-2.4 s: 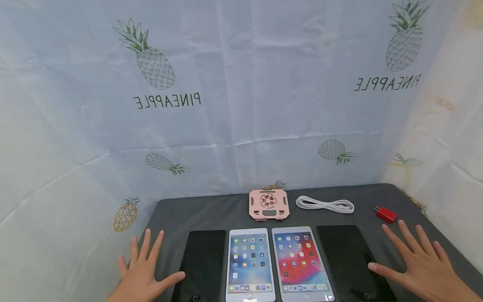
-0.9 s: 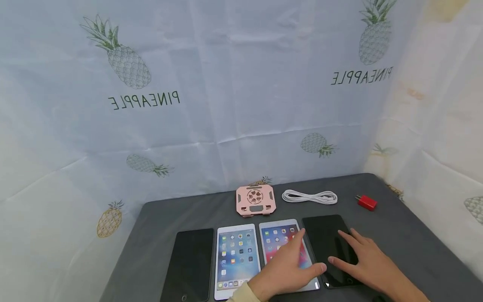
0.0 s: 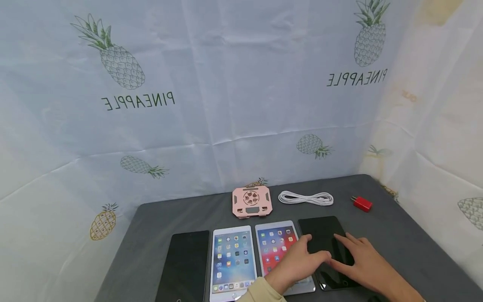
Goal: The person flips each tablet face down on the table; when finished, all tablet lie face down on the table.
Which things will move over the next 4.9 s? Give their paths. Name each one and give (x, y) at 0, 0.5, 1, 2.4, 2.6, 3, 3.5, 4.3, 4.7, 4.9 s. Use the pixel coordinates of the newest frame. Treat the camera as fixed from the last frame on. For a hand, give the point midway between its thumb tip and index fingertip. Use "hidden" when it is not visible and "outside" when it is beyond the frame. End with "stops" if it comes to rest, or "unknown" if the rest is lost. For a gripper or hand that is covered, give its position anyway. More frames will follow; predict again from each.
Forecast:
gray tablet with black front: (329, 251) (329, 251) (330, 250) (319, 245) (318, 245) (316, 244) (313, 245) (312, 246) stops
left hand: (324, 249) (321, 247) (319, 242) (305, 230) (305, 229) (306, 228) (305, 226) (305, 225) stops
right hand: (334, 249) (333, 248) (331, 247) (317, 247) (317, 248) (315, 246) stops

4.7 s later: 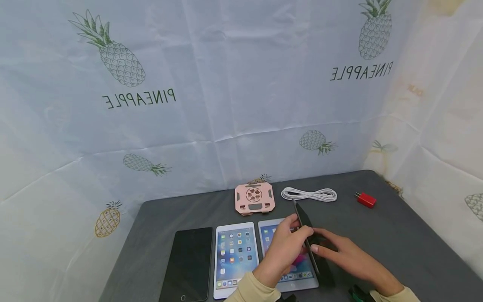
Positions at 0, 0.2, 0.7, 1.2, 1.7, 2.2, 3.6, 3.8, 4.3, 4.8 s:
gray tablet with black front: (314, 242) (313, 243) (313, 244) (319, 243) (324, 242) (327, 242) (337, 246) stops
left hand: (310, 221) (312, 222) (311, 221) (315, 220) (319, 227) (322, 230) (326, 242) (326, 242) (325, 241) (319, 239)
right hand: (315, 241) (316, 241) (315, 237) (318, 230) (325, 227) (333, 227) (355, 242) (354, 244) (353, 245) unknown

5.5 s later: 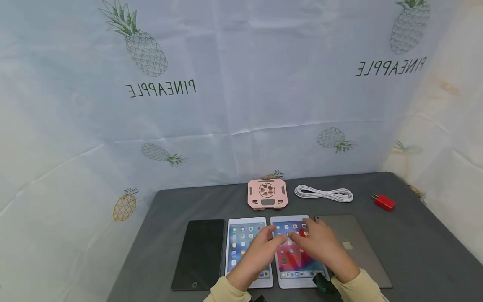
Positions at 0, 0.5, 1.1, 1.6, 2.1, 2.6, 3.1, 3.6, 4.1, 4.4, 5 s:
gold tablet with white front and red wallpaper: (298, 251) (298, 251) (298, 250) (298, 249) (294, 248) (291, 246) (288, 244) (286, 243) (285, 243) stops
left hand: (283, 232) (285, 234) (284, 233) (282, 229) (278, 226) (273, 223) (268, 218) (267, 219) (269, 219) (270, 219) (272, 222)
right hand: (299, 233) (299, 235) (297, 237) (296, 238) (293, 237) (288, 238) (283, 238) (281, 237) (279, 236) stops

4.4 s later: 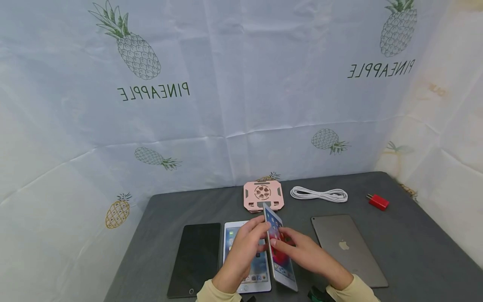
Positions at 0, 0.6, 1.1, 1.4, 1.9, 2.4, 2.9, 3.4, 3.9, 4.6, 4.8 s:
gold tablet with white front and red wallpaper: (280, 246) (278, 246) (277, 246) (279, 246) (281, 246) (287, 245) (293, 246) (297, 247) (299, 250) stops
left hand: (267, 221) (269, 224) (270, 225) (272, 227) (274, 230) (280, 234) (283, 237) stops
right hand: (274, 238) (274, 235) (274, 232) (275, 231) (278, 232) (288, 230) (300, 231) (308, 234) (316, 243) (311, 250) (310, 250)

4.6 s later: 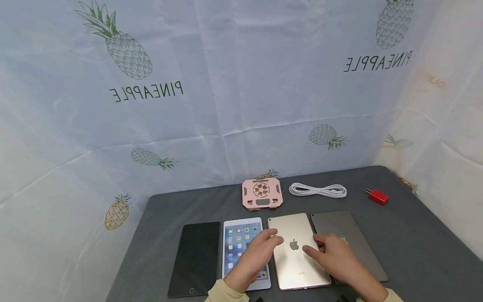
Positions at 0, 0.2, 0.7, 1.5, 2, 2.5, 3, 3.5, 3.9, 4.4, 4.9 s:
left hand: (282, 236) (282, 236) (282, 236) (251, 234) (231, 241) (232, 241) (229, 238) (227, 236) (226, 235) (225, 233) (221, 231)
right hand: (310, 247) (309, 247) (307, 246) (282, 237) (251, 243) (248, 247) (248, 247) (247, 248) stops

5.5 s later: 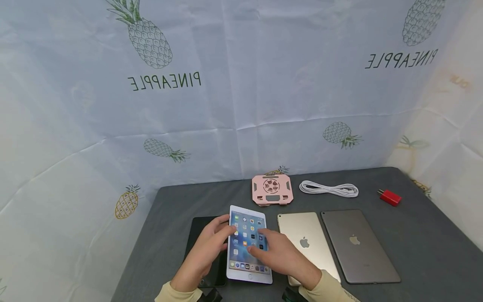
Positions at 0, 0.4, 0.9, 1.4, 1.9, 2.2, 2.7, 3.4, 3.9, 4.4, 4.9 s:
right hand: (253, 243) (252, 243) (244, 241) (242, 240) (243, 235) (242, 235) (242, 234) (241, 234) (241, 232) stops

